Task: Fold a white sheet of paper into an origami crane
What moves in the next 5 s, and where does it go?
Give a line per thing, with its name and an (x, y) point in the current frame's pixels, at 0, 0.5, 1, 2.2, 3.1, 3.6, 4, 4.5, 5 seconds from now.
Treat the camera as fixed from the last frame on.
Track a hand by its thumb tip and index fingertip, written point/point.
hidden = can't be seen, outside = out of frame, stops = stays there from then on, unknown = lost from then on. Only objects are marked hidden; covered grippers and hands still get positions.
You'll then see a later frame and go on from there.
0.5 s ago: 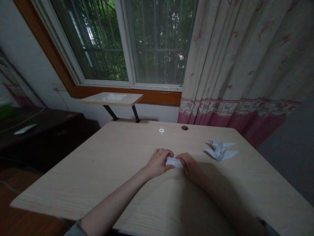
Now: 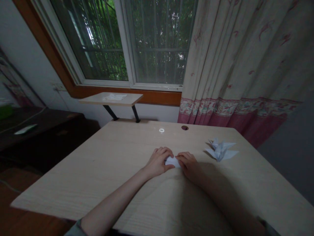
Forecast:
white folded paper crane: (173, 162) (175, 162) (177, 163) (176, 164) (176, 163) (176, 166) stops
left hand: (174, 167)/(174, 158) (173, 166)/(176, 162) (171, 160)/(174, 161) (170, 165)/(175, 159) (173, 162)/(175, 161) (174, 160)/(174, 164) stops
right hand: (180, 161)/(175, 160) (181, 161)/(175, 161) (183, 162)/(179, 166) (185, 166)/(178, 160) (184, 163)/(177, 161) (182, 161)/(179, 163) (178, 162)/(180, 162) (180, 160)/(181, 162) (180, 160)/(180, 163)

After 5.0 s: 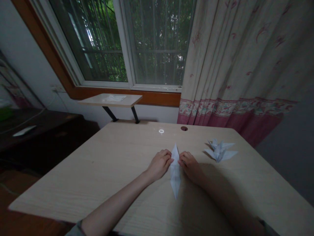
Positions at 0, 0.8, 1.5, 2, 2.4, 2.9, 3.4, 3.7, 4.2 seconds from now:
white folded paper crane: (175, 168) (176, 167) (176, 168) (176, 166) (177, 165) (180, 164) (180, 157) (177, 156) (176, 165)
left hand: (173, 159)/(173, 163) (172, 158)/(173, 146) (172, 160)/(174, 154) (173, 162)/(174, 155) (174, 161)/(174, 156) (174, 162)/(176, 156) (174, 160)/(175, 150) (173, 157)/(171, 149) (174, 161)/(170, 150)
right hand: (180, 160)/(179, 164) (179, 160)/(174, 150) (179, 161)/(176, 153) (180, 158)/(180, 155) (180, 158)/(180, 163) (182, 158)/(181, 160) (183, 158)/(181, 159) (181, 163)/(178, 158) (182, 162)/(175, 158)

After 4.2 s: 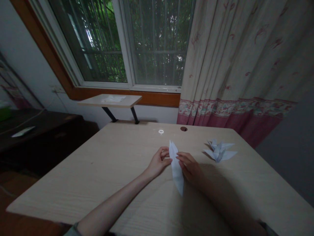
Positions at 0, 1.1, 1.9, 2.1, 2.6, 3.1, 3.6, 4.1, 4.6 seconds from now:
white folded paper crane: (176, 165) (176, 168) (176, 168) (176, 168) (176, 162) (176, 159) stops
left hand: (174, 161)/(169, 151) (171, 161)/(174, 162) (172, 171)/(176, 164) (172, 170)/(176, 164) (174, 167)/(175, 168) (174, 165)/(174, 166) (173, 162)/(172, 153) (172, 163)/(176, 152) (172, 162)/(175, 155)
right hand: (181, 163)/(175, 158) (180, 162)/(177, 164) (187, 170)/(180, 165) stops

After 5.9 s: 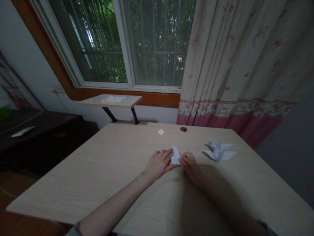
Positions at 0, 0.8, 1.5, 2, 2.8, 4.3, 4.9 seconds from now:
left hand: (176, 167)/(175, 154) (175, 159)/(172, 152) (175, 161)/(173, 161) (175, 162)/(174, 163) (175, 160)/(174, 161) (176, 163)/(175, 157) (173, 161)/(176, 159)
right hand: (181, 159)/(181, 166) (181, 159)/(181, 163) (182, 160)/(180, 162) (180, 160)/(178, 161) (179, 163)/(176, 156) (181, 160)/(180, 157) (178, 165)/(179, 159)

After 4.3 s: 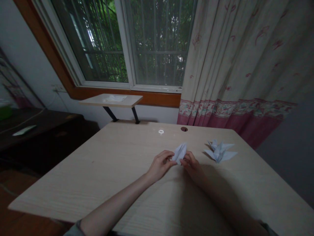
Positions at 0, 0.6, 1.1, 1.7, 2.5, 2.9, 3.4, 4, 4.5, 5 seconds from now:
white folded paper crane: (180, 154) (180, 156) (177, 158) (177, 162) (175, 163) (174, 156) (177, 155) (176, 155) (178, 160) (176, 162)
left hand: (177, 163)/(176, 157) (174, 161)/(177, 159) (174, 162)/(177, 162) (175, 161)/(175, 164) (170, 161)/(170, 161) (169, 152)/(168, 154) (166, 152)/(167, 154) (167, 153)/(167, 153) (171, 163)/(173, 155) (167, 160)/(172, 161)
right hand: (181, 160)/(181, 156) (178, 165)/(179, 159) (179, 166)/(176, 160) (180, 163)/(180, 166) (183, 164)/(185, 167) (183, 156)/(182, 162) (187, 154)/(187, 160) (187, 157)/(185, 157) (186, 162)/(183, 160) (183, 164)/(181, 165)

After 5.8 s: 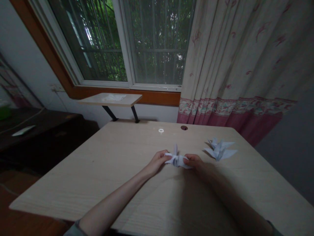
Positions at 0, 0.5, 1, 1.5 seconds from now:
left hand: (172, 158)/(170, 161) (171, 154)/(171, 148) (170, 155)/(169, 154) (170, 154)/(170, 155)
right hand: (183, 160)/(182, 164) (182, 157)/(182, 161) (186, 152)/(182, 163) (182, 158)/(183, 154)

